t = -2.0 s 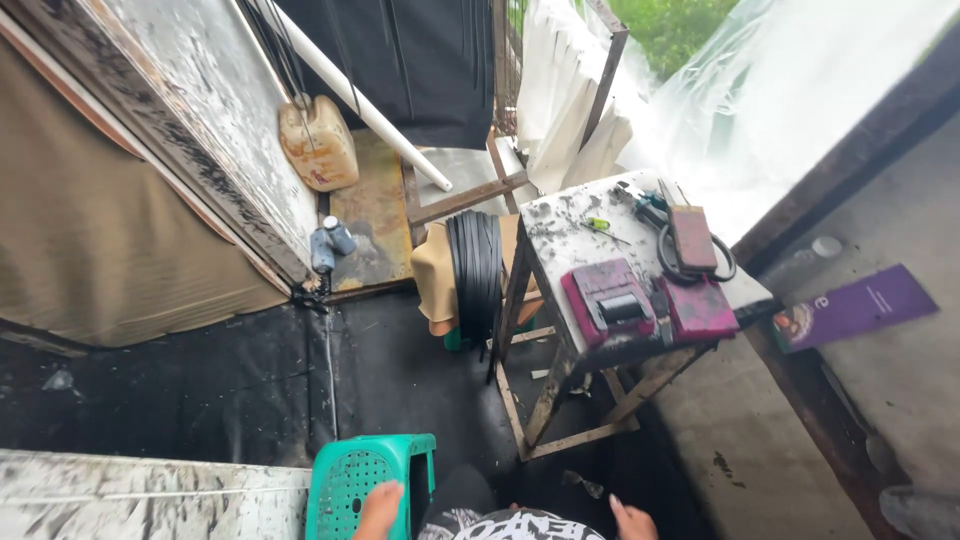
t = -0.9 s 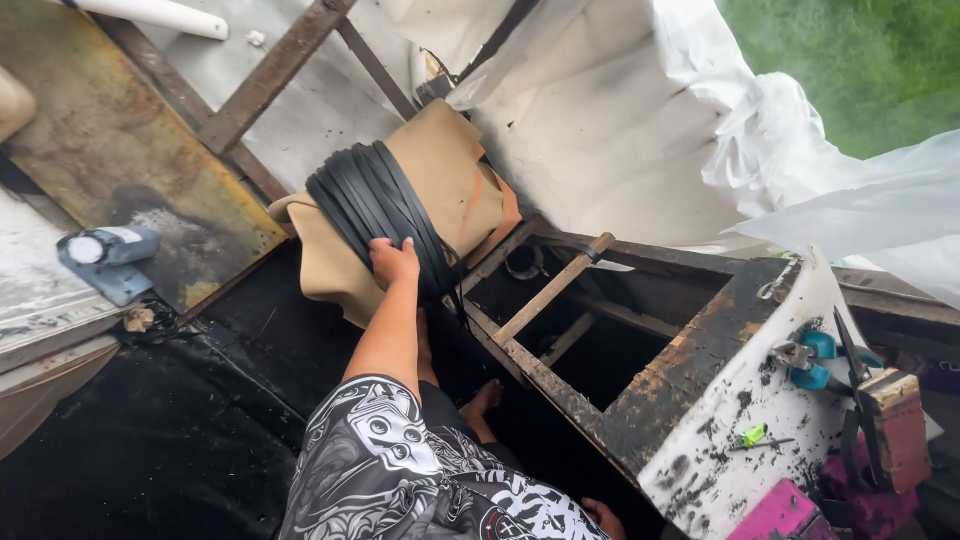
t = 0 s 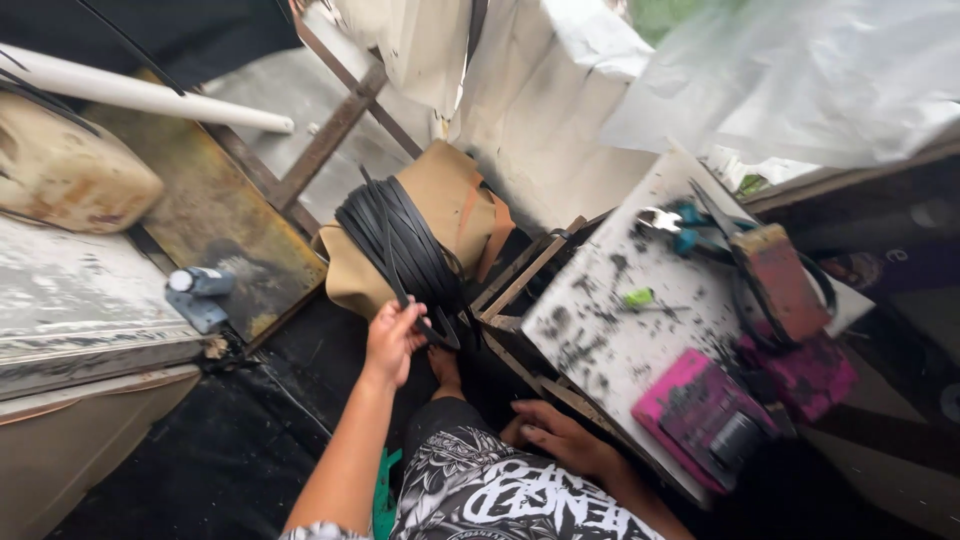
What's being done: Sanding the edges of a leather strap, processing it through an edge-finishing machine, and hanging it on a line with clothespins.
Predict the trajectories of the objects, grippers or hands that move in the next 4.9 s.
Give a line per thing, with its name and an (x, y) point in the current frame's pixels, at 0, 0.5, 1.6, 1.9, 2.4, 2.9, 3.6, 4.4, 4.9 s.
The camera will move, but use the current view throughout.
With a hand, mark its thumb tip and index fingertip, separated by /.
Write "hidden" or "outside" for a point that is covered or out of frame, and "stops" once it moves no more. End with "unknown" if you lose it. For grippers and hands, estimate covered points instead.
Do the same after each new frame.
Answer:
black leather strap: (405, 300) (466, 444) (586, 378) (608, 529) (748, 429) (784, 344) (575, 390) (588, 421) (589, 429)
reddish-brown sanding block: (780, 282) (780, 282) (780, 282) (780, 282) (780, 282) (780, 282) (771, 286) (675, 468) (624, 442)
left hand: (414, 306)/(411, 302) (430, 409)/(447, 386) (787, 239)/(757, 273) (751, 284)/(752, 212) (509, 523)/(535, 515) (486, 510)/(511, 497) (526, 474)/(546, 403) (526, 497)/(558, 431) (526, 504)/(554, 444)
right hand: (527, 430)/(515, 406) (522, 504)/(551, 503) outside/(517, 530) outside (841, 460)/(827, 396) outside (768, 350)/(804, 290) outside (664, 529)/(641, 478)

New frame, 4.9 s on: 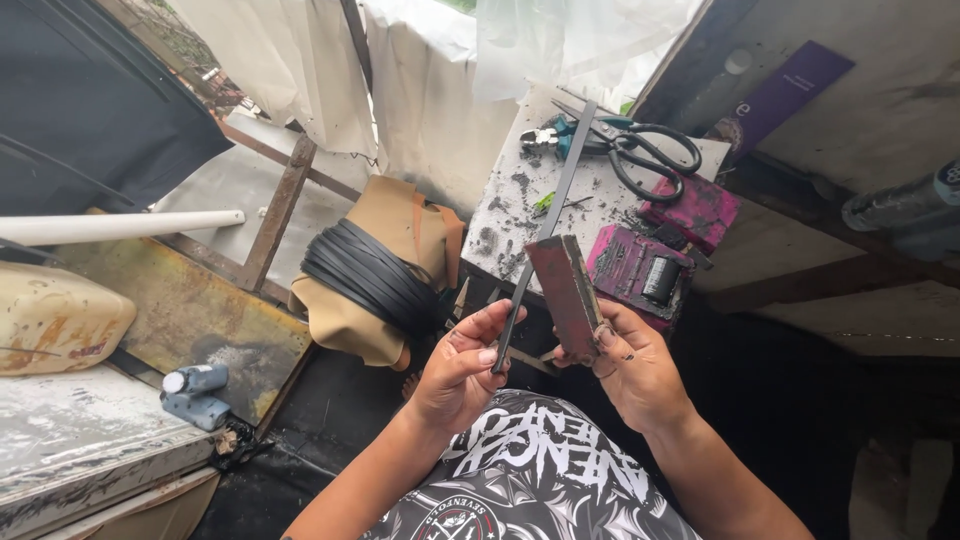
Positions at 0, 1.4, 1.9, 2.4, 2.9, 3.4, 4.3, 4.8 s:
black leather strap: (523, 282) (530, 270) (525, 292) (525, 300) (516, 300) (511, 298) (521, 301) (522, 303)
reddish-brown sanding block: (567, 297) (540, 326) (517, 366) (510, 388) (510, 353) (494, 381) (516, 384) (517, 372)
left hand: (494, 357)/(503, 308) (493, 356)/(509, 314) (467, 366)/(508, 313) (487, 368)/(509, 325) (469, 388)/(487, 355) (474, 378)/(487, 334) (464, 402)/(492, 350) (466, 400)/(492, 348)
right hand: (604, 331)/(578, 306) (561, 367)/(579, 334) (552, 396)/(556, 366) (538, 427)/(541, 389) (539, 385)/(542, 360) (523, 411)/(525, 380) (540, 419)/(545, 385) (535, 406)/(544, 374)

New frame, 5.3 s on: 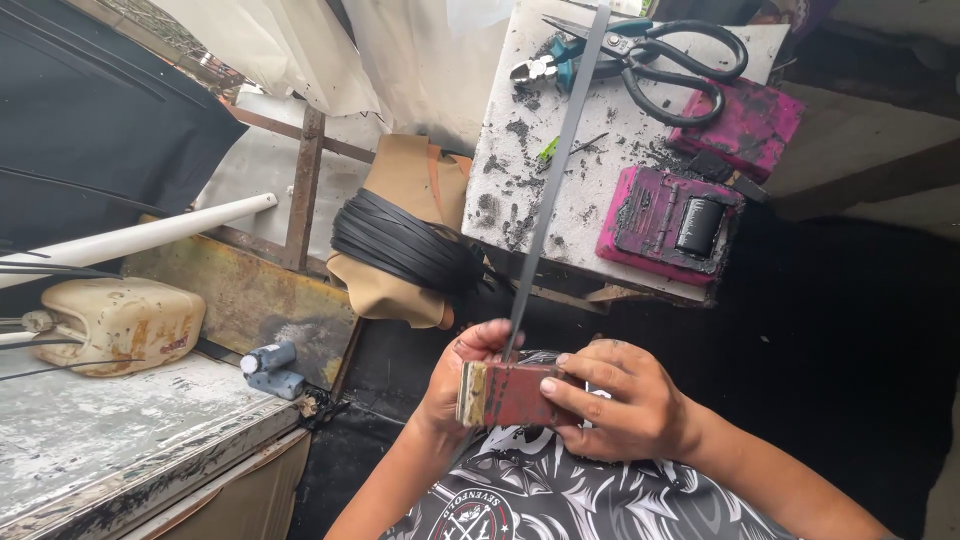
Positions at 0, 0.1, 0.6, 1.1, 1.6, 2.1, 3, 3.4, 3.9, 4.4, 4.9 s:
black leather strap: (525, 280) (533, 275) (528, 284) (533, 276) (534, 271) (538, 239) (536, 278) (533, 270) (530, 291) (520, 295) (528, 306)
reddish-brown sanding block: (516, 395) (531, 350) (520, 396) (537, 350) (542, 334) (557, 301) (550, 330) (550, 328) (531, 386) (529, 365) (537, 374)
left hand: (501, 371)/(508, 328) (494, 385)/(511, 324) (489, 410)/(505, 340) (489, 371)/(505, 359) (487, 394)/(510, 349) (492, 372)/(495, 361) (485, 405)/(509, 353) (499, 369)/(509, 327) (482, 392)/(510, 329) (482, 367)/(505, 303) (483, 397)/(513, 329)
right hand: (554, 418)/(549, 388) (568, 377)/(566, 350) (558, 425)/(553, 391) (571, 377)/(570, 348) (577, 359)/(576, 336) (576, 336)/(588, 302) (574, 360)/(585, 332) (580, 355)/(574, 337) (568, 405)/(566, 379) (563, 387)/(560, 359) (569, 402)/(570, 374)

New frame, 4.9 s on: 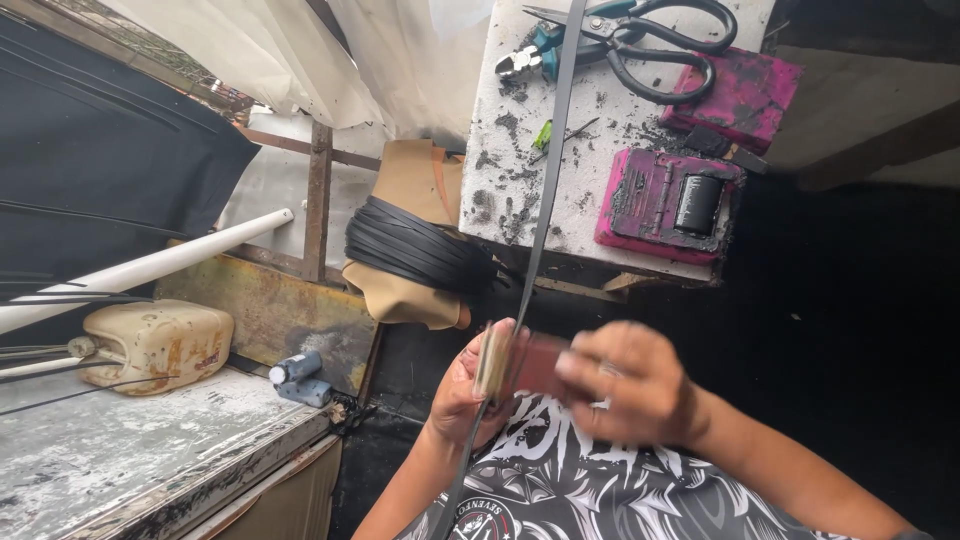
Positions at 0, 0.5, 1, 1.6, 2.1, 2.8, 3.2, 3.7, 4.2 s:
black leather strap: (523, 300) (517, 301) (530, 286) (525, 315) (520, 316) (528, 265) (531, 274) (523, 313) (522, 316)
reddish-brown sanding block: (534, 368) (529, 372) (559, 310) (571, 290) (558, 295) (545, 310) (542, 318) (569, 291) (562, 293)
left hand: (483, 394)/(512, 325) (496, 375)/(503, 322) (491, 397)/(511, 333) (490, 400)/(513, 340) (493, 385)/(512, 319) (502, 360)/(507, 346) (497, 385)/(498, 349) (492, 397)/(515, 334) (496, 388)/(517, 327)
right hand: (569, 393)/(566, 365) (565, 397)/(560, 364) (591, 335)/(593, 311) (602, 318)/(603, 289) (577, 334)/(592, 301) (570, 348)/(577, 310) (575, 346)/(577, 321) (590, 323)/(596, 291) (584, 327)/(594, 292)

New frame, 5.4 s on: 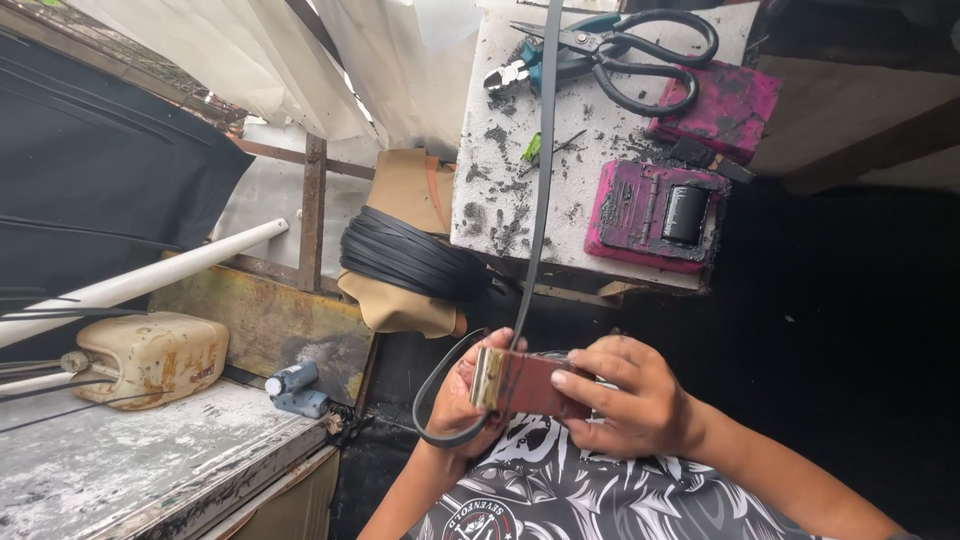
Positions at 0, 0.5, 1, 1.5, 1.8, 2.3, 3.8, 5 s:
black leather strap: (521, 320) (518, 329) (515, 339) (508, 329) (512, 341) (516, 347) (498, 403) (502, 402)
reddish-brown sanding block: (530, 384) (560, 310) (551, 329) (522, 377) (537, 349) (562, 309) (529, 392) (560, 324)
left hand: (483, 409)/(506, 334) (480, 424)/(509, 358) (493, 406)/(508, 337) (481, 400)/(500, 334) (498, 386)/(504, 346) (489, 414)/(510, 351) (486, 414)/(510, 342) (501, 399)/(512, 339)
right hand: (566, 413)/(560, 379) (586, 345)/(589, 309) (572, 353)/(576, 337) (556, 404)/(551, 371) (568, 375)/(567, 350) (588, 338)/(591, 307) (569, 413)/(558, 384) (588, 355)/(588, 329)

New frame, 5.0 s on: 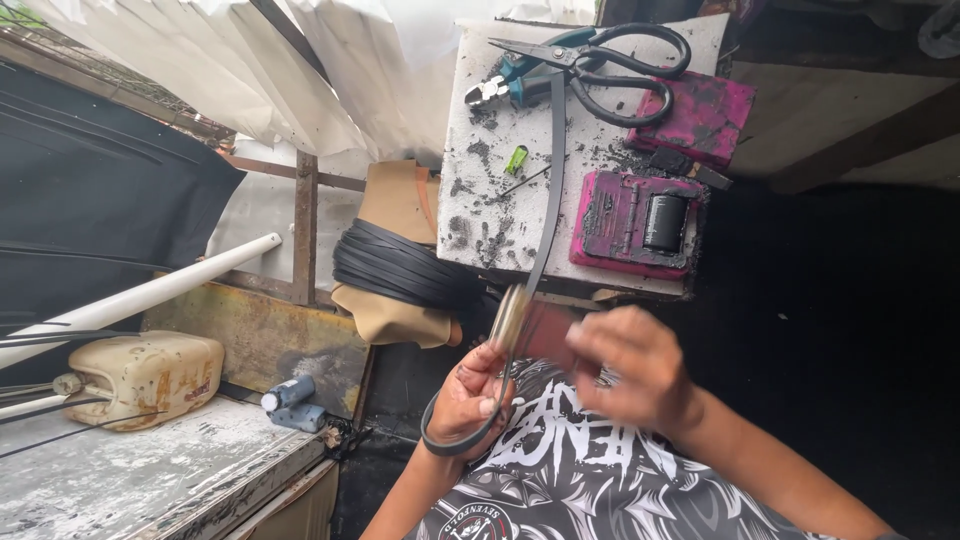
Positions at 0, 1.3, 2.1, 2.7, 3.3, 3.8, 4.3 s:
black leather strap: (497, 409) (491, 435) (479, 437) (464, 432) (461, 434) (451, 418) (445, 432)
reddish-brown sanding block: (549, 332) (560, 323) (556, 335) (563, 318) (565, 320) (549, 337) (547, 347)
left hand: (495, 407)/(504, 346) (503, 409)/(513, 340) (510, 393)/(517, 351) (505, 381)/(514, 338) (502, 394)/(519, 331) (509, 363)/(512, 350) (502, 396)/(511, 350)
right hand: (578, 361)/(576, 336) (589, 350)/(589, 325) (580, 363)/(581, 339) (585, 355)/(586, 325) (591, 341)/(592, 315) (579, 368)/(577, 335) (586, 367)/(576, 347)

